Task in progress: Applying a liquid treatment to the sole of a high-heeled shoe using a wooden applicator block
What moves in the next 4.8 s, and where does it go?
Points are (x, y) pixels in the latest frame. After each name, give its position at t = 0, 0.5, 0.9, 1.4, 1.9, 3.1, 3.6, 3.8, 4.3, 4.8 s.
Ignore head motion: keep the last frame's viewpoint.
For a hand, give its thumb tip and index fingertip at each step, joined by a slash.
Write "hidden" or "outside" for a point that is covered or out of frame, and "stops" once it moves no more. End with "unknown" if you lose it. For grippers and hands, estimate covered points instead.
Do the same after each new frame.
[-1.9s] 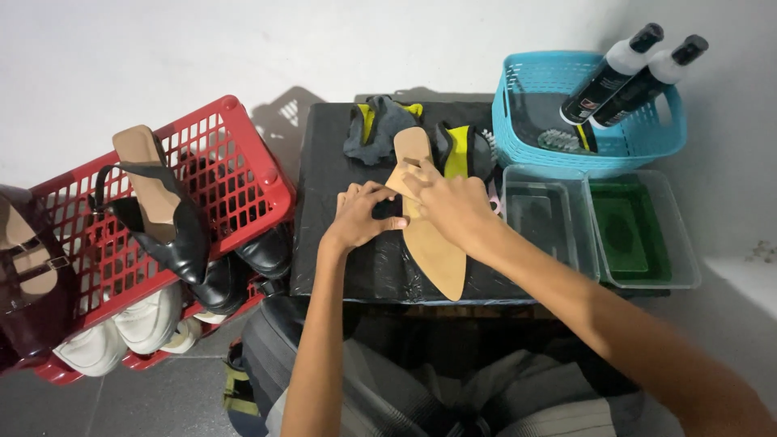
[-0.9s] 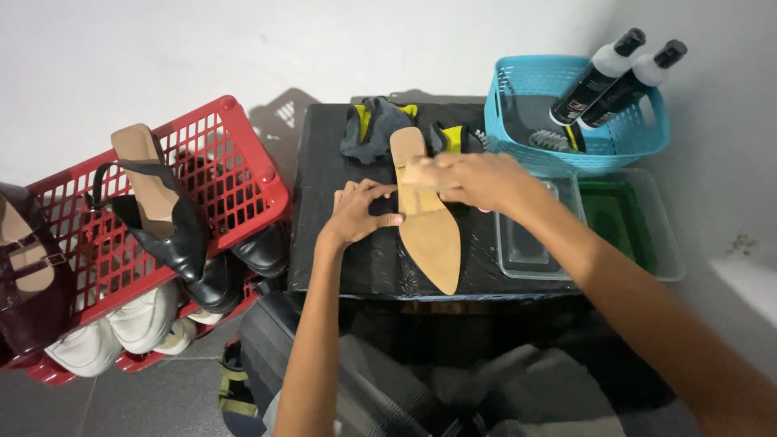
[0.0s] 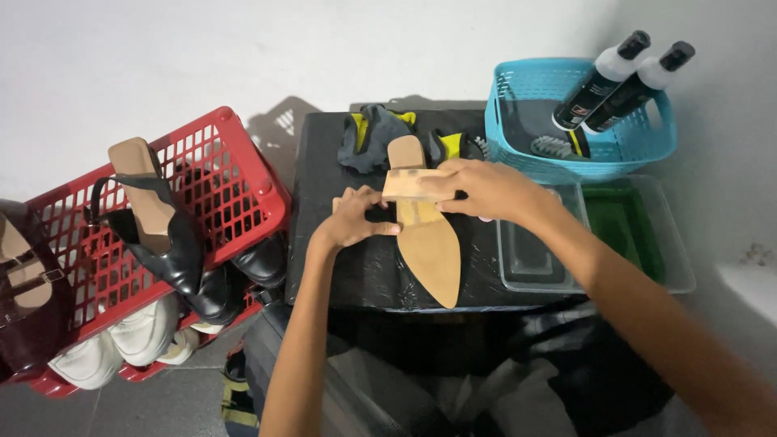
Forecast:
left hand: (401, 235)/(389, 210) (401, 233)/(395, 202) (401, 232)/(395, 200) (400, 234)/(391, 211) (402, 237)/(385, 217) (417, 236)/(391, 204) stops
right hand: (440, 211)/(431, 191) (443, 202)/(437, 182) (446, 194)/(443, 168) (441, 206)/(429, 171) (439, 201)/(423, 167) (447, 205)/(430, 173) (447, 198)/(435, 168) (446, 203)/(429, 173) (444, 207)/(431, 180) (442, 208)/(440, 183)

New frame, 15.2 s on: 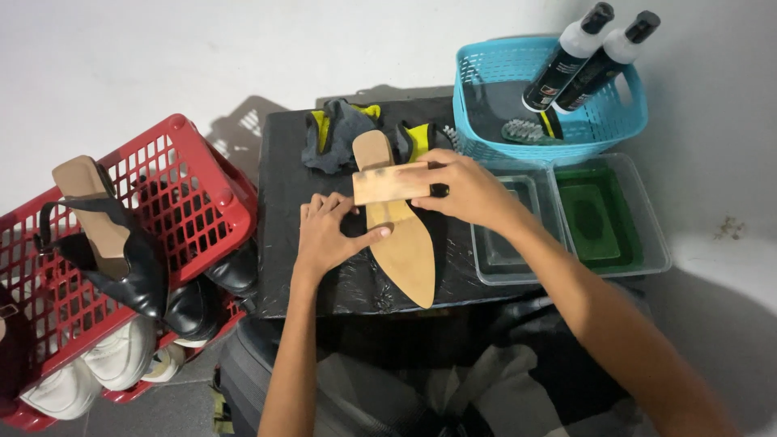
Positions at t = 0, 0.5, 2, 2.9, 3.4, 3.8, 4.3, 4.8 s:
wooden applicator block: (391, 183) (391, 187) (398, 189) (399, 179) (403, 171) (396, 176) stops
right hand: (414, 203)/(410, 180) (420, 201)/(402, 183) (417, 213)/(407, 182) (428, 198)/(409, 172) (430, 188)/(410, 160) (415, 199)/(409, 134) (419, 200)/(402, 152) (418, 198)/(401, 150)

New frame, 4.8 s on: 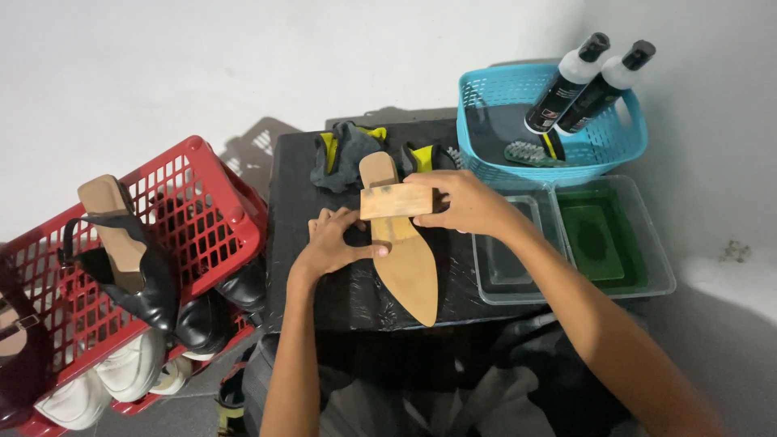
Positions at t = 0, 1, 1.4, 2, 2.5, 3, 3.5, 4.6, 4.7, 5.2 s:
right hand: (419, 218)/(403, 172) (425, 216)/(401, 176) (426, 212)/(411, 171) (416, 219)/(414, 175) (415, 225)/(399, 189) (420, 233)/(410, 206) (419, 232)/(414, 214) (426, 212)/(403, 198) (419, 222)/(401, 208) (428, 223)/(411, 209)

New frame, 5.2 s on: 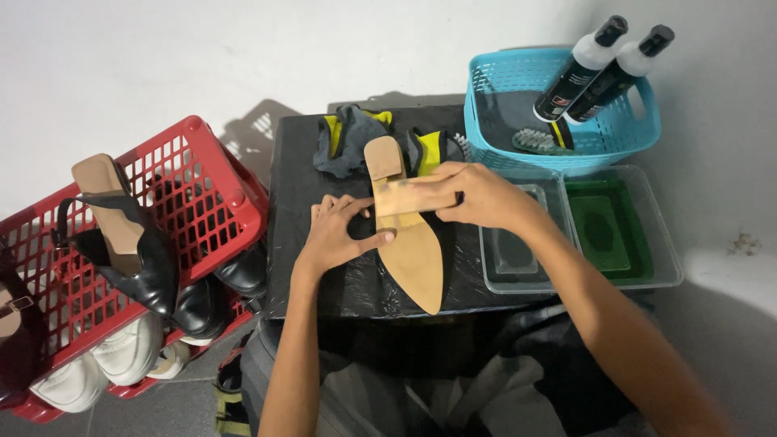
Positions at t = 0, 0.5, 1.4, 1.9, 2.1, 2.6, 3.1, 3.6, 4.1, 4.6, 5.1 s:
wooden applicator block: (414, 194) (414, 184) (410, 183) (424, 185) (421, 190) (416, 179) (417, 175) (414, 190) (417, 185) (420, 176) (419, 183)
right hand: (436, 210)/(418, 195) (429, 206)/(421, 172) (422, 207)/(416, 159) (444, 206)/(432, 159) (441, 210)/(427, 165) (434, 202)/(423, 158) (433, 201)/(432, 161) (433, 204)/(424, 194) (434, 207)/(430, 202) (439, 194)/(429, 190) (439, 204)/(429, 191)

